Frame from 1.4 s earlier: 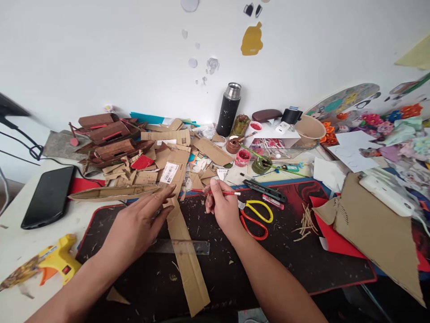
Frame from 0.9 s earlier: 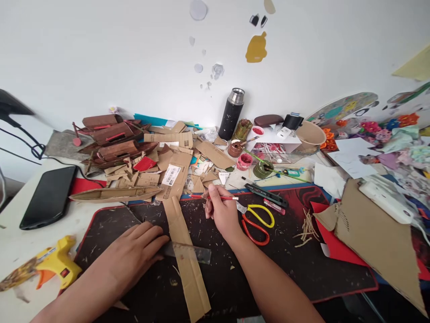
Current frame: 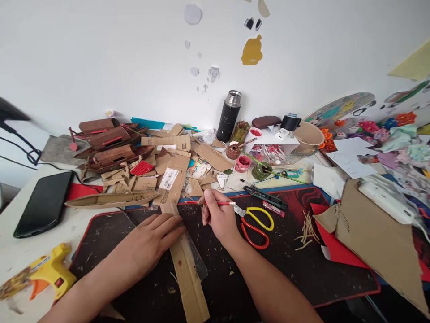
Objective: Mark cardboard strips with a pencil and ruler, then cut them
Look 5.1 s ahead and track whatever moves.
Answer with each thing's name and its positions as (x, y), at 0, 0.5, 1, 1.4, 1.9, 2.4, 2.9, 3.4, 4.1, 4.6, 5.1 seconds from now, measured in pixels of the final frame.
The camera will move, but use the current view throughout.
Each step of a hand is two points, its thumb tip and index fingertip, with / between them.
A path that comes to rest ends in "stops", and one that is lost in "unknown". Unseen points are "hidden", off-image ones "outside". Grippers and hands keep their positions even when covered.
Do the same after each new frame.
red pencil: (211, 203) (208, 203) (206, 204) (205, 205) (204, 206) (203, 207) (203, 208) (201, 211) stops
left hand: (166, 234)/(185, 229) (172, 247)/(180, 226) (171, 248)/(178, 226) (171, 246)/(180, 223) (172, 247)/(177, 219) (172, 246)/(176, 219) (171, 245)/(176, 221) stops
right hand: (205, 187)/(199, 204) (202, 189)/(197, 206) (199, 190)/(196, 207) (197, 192)/(195, 209) (197, 192)/(193, 210) (195, 195)/(192, 211) (194, 196)/(191, 211) (190, 201)/(188, 216) stops

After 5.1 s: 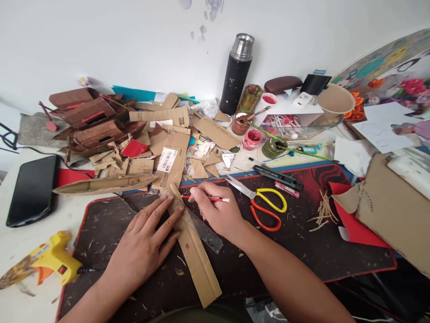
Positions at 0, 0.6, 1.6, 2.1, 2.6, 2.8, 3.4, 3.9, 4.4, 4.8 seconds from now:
red pencil: (204, 198) (205, 198) (205, 199) (205, 199) (199, 198) (197, 196) (192, 195) (197, 198) (205, 200) (206, 201)
right hand: (191, 187)/(190, 203) (191, 187)/(191, 204) (191, 189)/(191, 203) (190, 189)/(190, 204) (184, 191)/(186, 203) (184, 188)/(185, 202) (179, 190)/(177, 200) (185, 188)/(185, 203) (191, 185)/(192, 207) (191, 184)/(195, 209)

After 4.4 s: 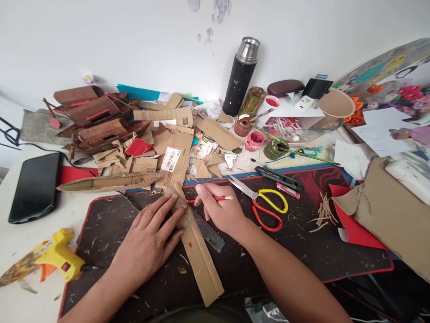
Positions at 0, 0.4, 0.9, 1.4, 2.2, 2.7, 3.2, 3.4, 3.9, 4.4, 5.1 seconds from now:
red pencil: (208, 199) (210, 201) (210, 198) (211, 197) (216, 191) (220, 190) (228, 188) (230, 188) (224, 189) (221, 189) (216, 191)
clear plastic ruler: (193, 219) (193, 220) (194, 230) (194, 233) (198, 233) (193, 234) (187, 223) (173, 211) (168, 216) (172, 200) (173, 221)
long cardboard strip: (194, 244) (194, 244) (194, 244) (194, 244) (196, 246) (193, 239) (165, 242) (161, 233) (162, 247) (168, 246) (168, 246)
left hand: (179, 227)/(185, 207) (178, 226)/(184, 207) (176, 228)/(177, 219) (182, 237)/(186, 220) (182, 252)/(204, 239) (197, 245)/(210, 235) (186, 243)/(191, 231) (180, 229)/(175, 218) (182, 229)/(172, 213) (173, 219)/(174, 204) (166, 241)/(165, 242)
right hand: (196, 185)/(195, 206) (196, 184)/(198, 208) (197, 185)/(199, 206) (199, 184)/(198, 203) (204, 178)/(202, 194) (205, 176)/(203, 193) (217, 171)/(211, 188) (220, 170)/(213, 187) (214, 173)/(208, 190) (209, 177)/(204, 192) (204, 179)/(203, 196)

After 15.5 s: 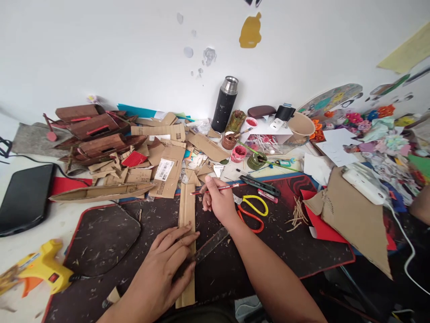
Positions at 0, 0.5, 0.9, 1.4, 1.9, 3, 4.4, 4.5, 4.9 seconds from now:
clear plastic ruler: (200, 254) (175, 226) (169, 238) (169, 236) (167, 239) (183, 243) (193, 229) (189, 232) (178, 230)
long cardboard strip: (186, 244) (185, 244) (185, 244) (185, 244) (185, 244) (185, 244) (200, 234) stops
left hand: (188, 259)/(194, 258) (173, 236)/(168, 240) (172, 227)/(171, 208) (171, 233)/(171, 217) (171, 235)/(172, 219) (158, 263)/(195, 251) (168, 237)/(189, 225) (164, 238)/(186, 224) (168, 224)/(182, 211)

